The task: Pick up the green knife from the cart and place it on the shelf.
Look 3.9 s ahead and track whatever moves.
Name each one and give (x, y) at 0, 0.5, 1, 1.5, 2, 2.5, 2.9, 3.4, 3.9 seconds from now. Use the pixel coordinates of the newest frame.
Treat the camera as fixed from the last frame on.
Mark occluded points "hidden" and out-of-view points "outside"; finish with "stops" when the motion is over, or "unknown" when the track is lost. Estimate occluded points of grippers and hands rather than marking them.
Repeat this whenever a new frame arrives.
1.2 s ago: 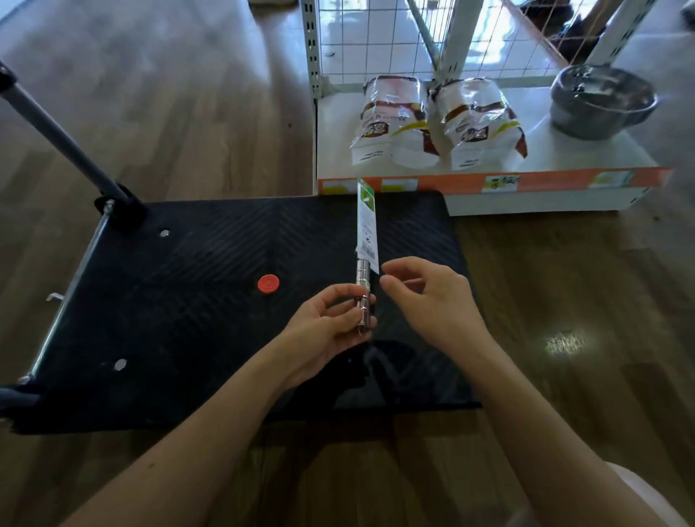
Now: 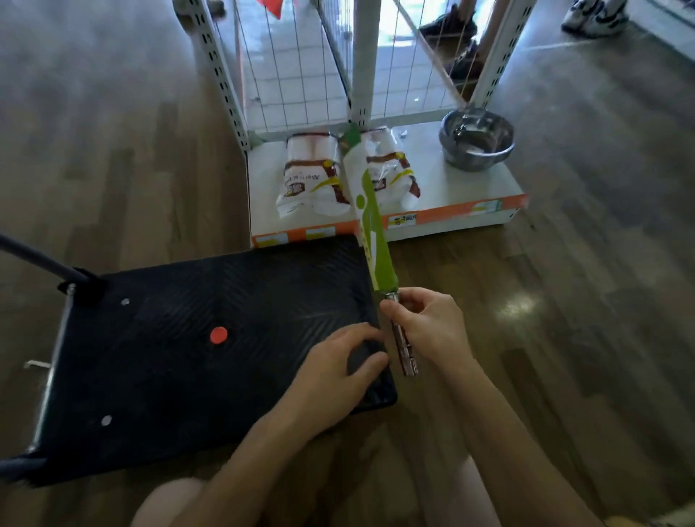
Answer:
green packaged knife with steel handle: (382, 266) hidden hidden hidden hidden hidden outside outside outside

